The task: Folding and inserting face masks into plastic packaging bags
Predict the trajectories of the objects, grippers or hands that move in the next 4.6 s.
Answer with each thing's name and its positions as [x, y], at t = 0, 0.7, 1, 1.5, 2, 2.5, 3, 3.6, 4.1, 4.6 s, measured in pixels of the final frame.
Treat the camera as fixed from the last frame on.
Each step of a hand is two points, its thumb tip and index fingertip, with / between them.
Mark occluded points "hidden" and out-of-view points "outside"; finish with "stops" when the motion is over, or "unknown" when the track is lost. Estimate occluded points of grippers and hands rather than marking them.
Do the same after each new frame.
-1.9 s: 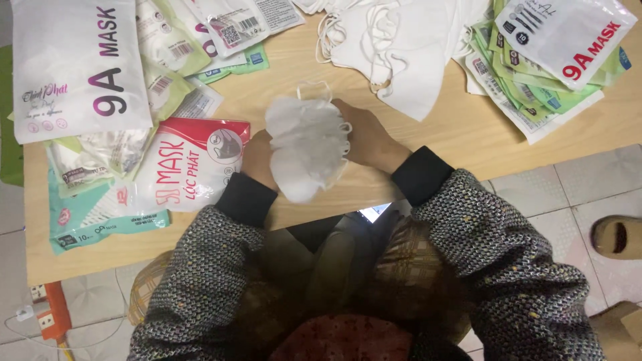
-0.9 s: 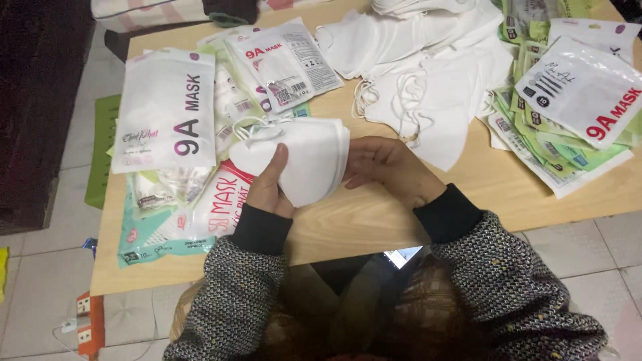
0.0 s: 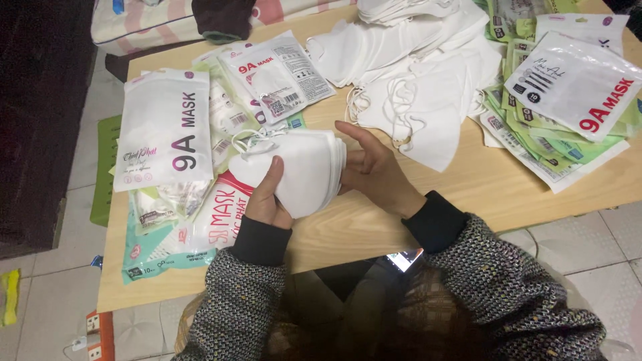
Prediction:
right hand: [335, 176]/[337, 127] [343, 165]/[333, 154] [336, 169]/[331, 148] [340, 170]/[334, 151] [339, 168]/[335, 141] [342, 165]/[336, 148] [341, 164]/[335, 144] [340, 167]/[334, 149] [339, 163]/[333, 139] [341, 163]/[334, 144]

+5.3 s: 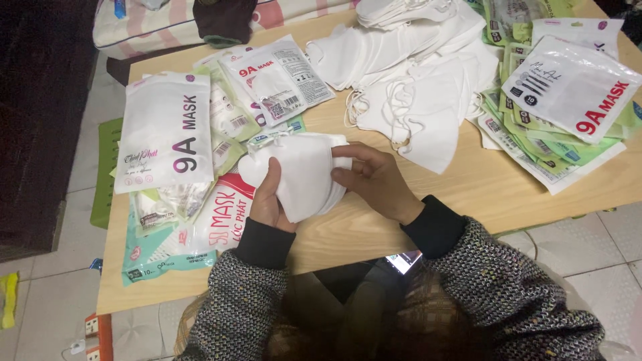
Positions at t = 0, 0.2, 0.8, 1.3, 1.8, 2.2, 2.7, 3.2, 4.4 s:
stack of white face masks: [299, 174] [299, 174] [299, 174] [299, 174] [302, 170] [318, 184] [281, 156] [278, 159] [368, 133]
white 9A MASK bag with red lettering: [573, 88] [573, 88] [573, 88] [573, 88] [573, 88] [573, 88] [563, 85] [572, 95] [332, 189]
left hand: [274, 156]/[299, 148] [272, 157]/[299, 147] [277, 158]/[301, 146] [274, 157]/[301, 147] [293, 157]/[278, 152] [322, 192]/[299, 183] [301, 176]/[293, 164] [299, 178]/[299, 170] [349, 198]/[337, 178]
right hand: [336, 173]/[331, 152] [337, 172]/[331, 150] [337, 179]/[333, 154] [333, 181]/[329, 151] [334, 175]/[347, 123] [348, 184]/[346, 158] [539, 112]/[547, 94] [557, 125]/[557, 124] [380, 136]/[386, 127]

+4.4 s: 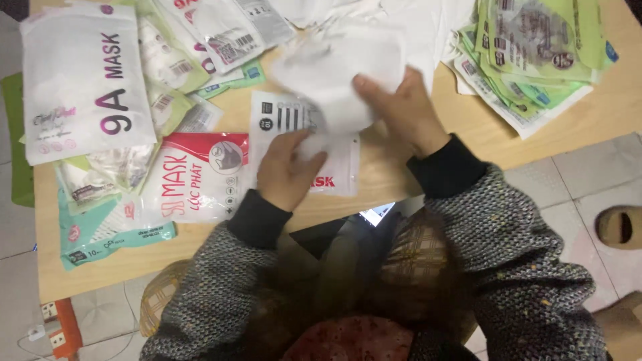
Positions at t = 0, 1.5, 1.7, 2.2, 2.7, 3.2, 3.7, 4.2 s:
stack of white face masks: [341, 78] [363, 155] [347, 182] [347, 184] [342, 193] [354, 152] [337, 144] [325, 145]
white 9A MASK bag with red lettering: [304, 145] [302, 132] [324, 127] [325, 138] [332, 122] [301, 141] [306, 141] [302, 137]
left hand: [322, 155]/[309, 134] [326, 157]/[321, 153] [341, 161]/[337, 141] [316, 152]/[317, 145] [322, 152]/[322, 141] [296, 154]/[291, 124] [307, 139]/[299, 114] [307, 143]/[306, 115]
right hand: [355, 81]/[361, 71] [381, 151]/[384, 116] [361, 173]/[337, 145] [365, 176]/[336, 159] [353, 189]/[327, 163] [366, 142]/[359, 123] [330, 140]/[338, 129] [315, 143]/[322, 128]

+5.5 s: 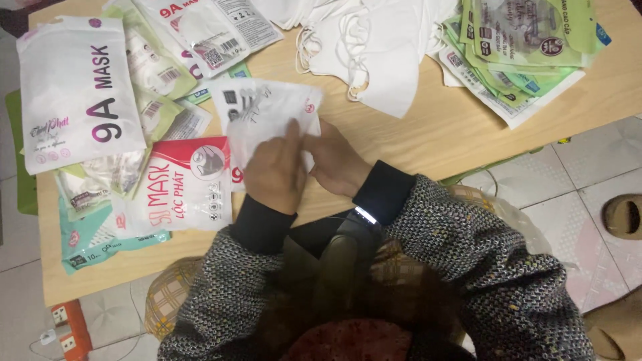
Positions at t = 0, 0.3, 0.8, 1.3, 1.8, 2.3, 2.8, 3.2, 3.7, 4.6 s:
stack of white face masks: [299, 135] [298, 122] hidden hidden hidden hidden hidden hidden hidden hidden
white 9A MASK bag with red lettering: [266, 122] [264, 112] [263, 108] [299, 51] [299, 71] [267, 109] [260, 108] [288, 52] [163, 28] [163, 28]
left hand: [294, 151]/[295, 125] [283, 142]/[283, 113] [305, 156]/[311, 126] [287, 141]/[272, 115] [340, 180]/[341, 164] [264, 138]/[216, 99] [266, 129]/[248, 124] [75, 121]/[57, 120] [88, 134]/[82, 129] [237, 133]/[233, 128]
right hand: [288, 138]/[284, 124] [285, 125]/[280, 106] [291, 129]/[285, 109] [348, 130]/[341, 116] [398, 144]/[386, 132] [365, 58]/[347, 54] [302, 101]/[302, 80] [312, 58]/[325, 47] [209, 98]/[195, 81] [401, 77]/[409, 69]

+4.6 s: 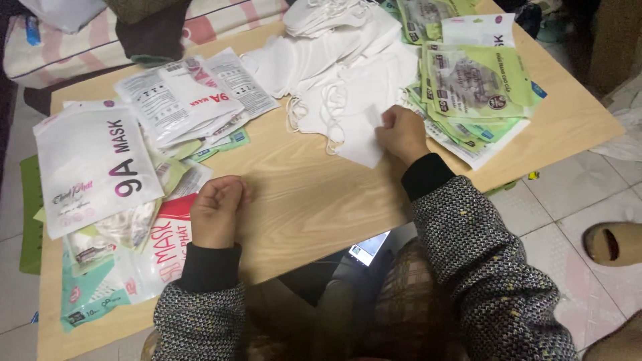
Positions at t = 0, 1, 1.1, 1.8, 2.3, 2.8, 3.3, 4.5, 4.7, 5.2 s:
folded white face mask: [359, 135] [272, 198] [273, 198] [271, 199] [268, 196] [282, 197] [271, 194] [270, 200] hidden hidden
folded white face mask: [356, 100] [356, 100] [356, 100] [362, 103] [353, 98] [303, 162] [301, 153] [275, 200] [281, 200] [259, 191]
folded white face mask: hidden hidden hidden hidden hidden hidden [364, 89] [364, 89] [363, 93] [315, 104]
left hand: [238, 183]/[235, 179] [244, 193]/[243, 190] [242, 192]/[240, 189] [244, 194]/[239, 186] [244, 188]/[244, 181] [261, 191]/[259, 186] [236, 184]/[234, 179] [245, 189]/[218, 162] [253, 191]/[254, 181] [240, 188]/[239, 176]
right hand: [378, 130]/[384, 123] [357, 115]/[368, 92] [357, 116]/[371, 90] [369, 114]/[383, 95] [374, 89]/[373, 79] [312, 147]/[308, 136] [313, 135]/[311, 124] [362, 108]/[372, 96] [372, 104]/[393, 92] [345, 102]/[346, 97]

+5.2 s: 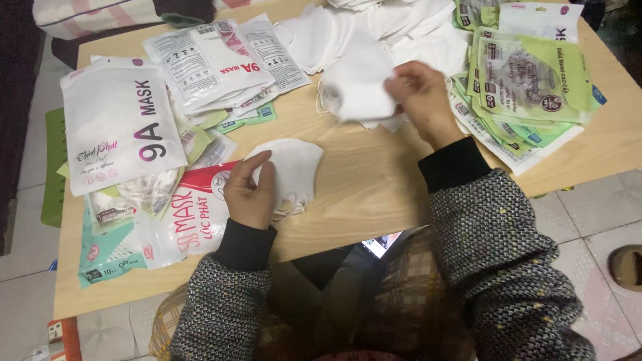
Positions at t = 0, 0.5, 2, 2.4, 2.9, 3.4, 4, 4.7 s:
folded white face mask: [361, 82] [294, 181] [307, 186] [295, 182] hidden hidden hidden hidden
folded white face mask: hidden [372, 95] [376, 133] [345, 159] [315, 169] [326, 162] [315, 181] [306, 177]
folded white face mask: hidden hidden hidden hidden [393, 137] [393, 137] [393, 137] [379, 130]
left hand: [267, 165]/[267, 152] [274, 165]/[271, 159] [287, 170]/[288, 161] [280, 159]/[287, 158] [278, 156]/[293, 164] [273, 158]/[280, 186] [298, 166]/[298, 165] [282, 170]/[286, 161]
right hand: [388, 85]/[390, 79] [328, 148]/[326, 132] [396, 121]/[403, 108] [363, 135]/[361, 130] [335, 144]/[334, 142] [344, 137]/[343, 140] [325, 156]/[323, 150] [387, 143]/[403, 112]

